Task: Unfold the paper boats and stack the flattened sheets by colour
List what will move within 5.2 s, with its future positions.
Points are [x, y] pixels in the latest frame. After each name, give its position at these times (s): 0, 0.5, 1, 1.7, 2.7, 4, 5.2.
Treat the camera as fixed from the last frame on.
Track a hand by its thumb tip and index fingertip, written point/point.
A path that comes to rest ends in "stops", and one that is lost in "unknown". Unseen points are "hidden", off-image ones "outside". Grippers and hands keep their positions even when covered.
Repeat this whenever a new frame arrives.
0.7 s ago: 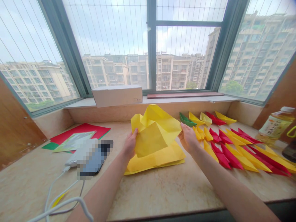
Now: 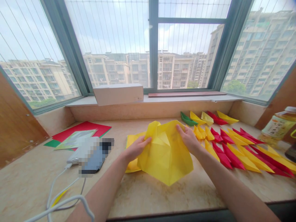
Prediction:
yellow paper boat sheet: [164, 151] [163, 138] [160, 145] [157, 146] [153, 153] [156, 145] [155, 115]
stack of mostly yellow sheets: [135, 154] [135, 154] [135, 154] [135, 154] [135, 154] [155, 153] [154, 120]
left hand: [154, 140]/[156, 138] [143, 131]/[146, 129] [136, 126]/[140, 125] [133, 129]/[133, 127] [149, 149]/[146, 139] [149, 148]/[156, 144] [143, 130]/[143, 135]
right hand: [175, 126]/[171, 129] [188, 118]/[186, 115] [183, 122]/[179, 123] [175, 133]/[175, 123] [156, 148]/[157, 140] [171, 139]/[172, 132] [180, 123]/[187, 112]

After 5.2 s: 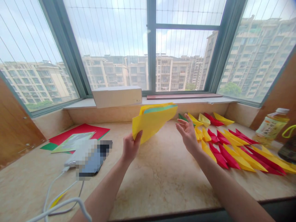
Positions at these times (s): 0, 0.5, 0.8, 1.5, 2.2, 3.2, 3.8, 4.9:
yellow paper boat sheet: [154, 117] [151, 121] [150, 124] [146, 130] [158, 125] [157, 139] [155, 134] [150, 130]
stack of mostly yellow sheets: [153, 121] [155, 128] [155, 127] [146, 131] [158, 125] [157, 138] [156, 134] [150, 130]
left hand: [142, 132]/[142, 137] [146, 132]/[145, 127] [144, 132]/[144, 127] [135, 127]/[134, 123] [128, 126]/[129, 120] [137, 133]/[138, 129] [137, 130]/[139, 128] [132, 128]/[133, 127]
right hand: [178, 124]/[184, 114] [173, 129]/[171, 125] [171, 131]/[171, 123] [169, 134]/[168, 133] [177, 127]/[177, 121] [179, 127]/[177, 126] [176, 127]/[175, 125] [175, 128]/[174, 131]

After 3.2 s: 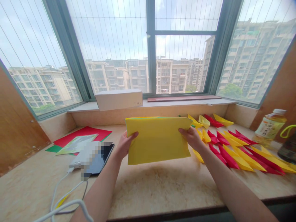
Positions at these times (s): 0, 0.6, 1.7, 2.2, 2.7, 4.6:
yellow paper boat sheet: [158, 140] [157, 135] [150, 132] [153, 140] [151, 140] [142, 128]
stack of mostly yellow sheets: [158, 139] [157, 135] [149, 133] [153, 141] [151, 142] [141, 130]
left hand: [138, 134]/[139, 131] [139, 132]/[140, 130] [133, 130]/[134, 129] [140, 139]/[137, 132] [149, 150]/[147, 144] [146, 141]/[146, 145]
right hand: [179, 129]/[177, 128] [176, 128]/[175, 127] [175, 129]/[174, 132] [171, 135]/[171, 139] [166, 147]/[164, 143] [189, 126]/[189, 126]

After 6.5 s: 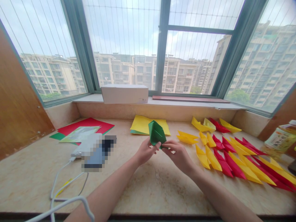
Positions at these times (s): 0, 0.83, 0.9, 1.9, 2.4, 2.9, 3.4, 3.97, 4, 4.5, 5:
green paper boat sheet: [157, 134] [157, 135] [157, 134] [160, 146] [163, 147] [165, 145] [168, 142] [174, 140] [173, 140] [166, 145] [166, 140]
left hand: [162, 143]/[160, 144] [155, 137]/[158, 138] [155, 137]/[157, 136] [156, 142]/[158, 137] [160, 141]/[163, 138] [158, 144]/[158, 141] [157, 140]/[159, 142] [150, 130]/[153, 130] [151, 131]/[155, 130] [151, 132]/[155, 134] [141, 124]/[142, 120]
right hand: [163, 150]/[159, 149] [173, 143]/[171, 143] [175, 141]/[174, 142] [167, 145]/[167, 135] [176, 139]/[170, 135] [176, 139]/[170, 136] [181, 136]/[175, 133] [186, 133]/[181, 130] [184, 134]/[179, 131] [181, 136]/[175, 133] [192, 130]/[187, 126]

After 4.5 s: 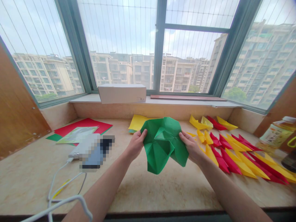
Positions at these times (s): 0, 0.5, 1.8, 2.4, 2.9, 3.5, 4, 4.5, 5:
green paper boat sheet: [163, 143] [163, 138] [162, 144] [171, 135] [157, 122] [154, 120] [156, 121] [156, 122] [163, 127]
left hand: [149, 131]/[153, 133] [139, 124]/[139, 119] [142, 127]/[143, 122] [146, 131]/[149, 130] [139, 125]/[136, 123] [133, 123]/[130, 121] [132, 124]/[130, 121] [132, 123]/[130, 122] [136, 125]/[135, 123]
right hand: [178, 134]/[173, 132] [189, 128]/[185, 125] [189, 127]/[185, 128] [199, 124]/[196, 124] [185, 136]/[178, 126] [179, 137]/[174, 138] [182, 131]/[180, 132] [181, 133]/[179, 133] [184, 131]/[180, 130]

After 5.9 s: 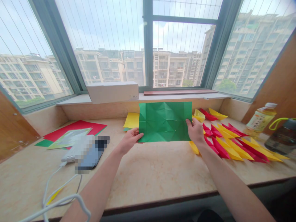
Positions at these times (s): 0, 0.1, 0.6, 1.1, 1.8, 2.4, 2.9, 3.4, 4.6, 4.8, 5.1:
green paper boat sheet: [165, 122] [164, 121] [163, 122] [146, 116] [141, 122] stops
left hand: [146, 134]/[147, 131] [145, 133]/[144, 130] [142, 130]/[140, 130] [129, 127]/[128, 126] [147, 124]/[144, 122] unknown
right hand: [187, 119]/[188, 124] [186, 119]/[186, 122] [185, 120]/[184, 120] [178, 124]/[179, 118] [172, 128]/[169, 123] [170, 130]/[166, 128] [168, 130]/[165, 128] [167, 131]/[164, 129] [172, 129]/[173, 134] [181, 120]/[180, 124] [197, 117]/[196, 115]

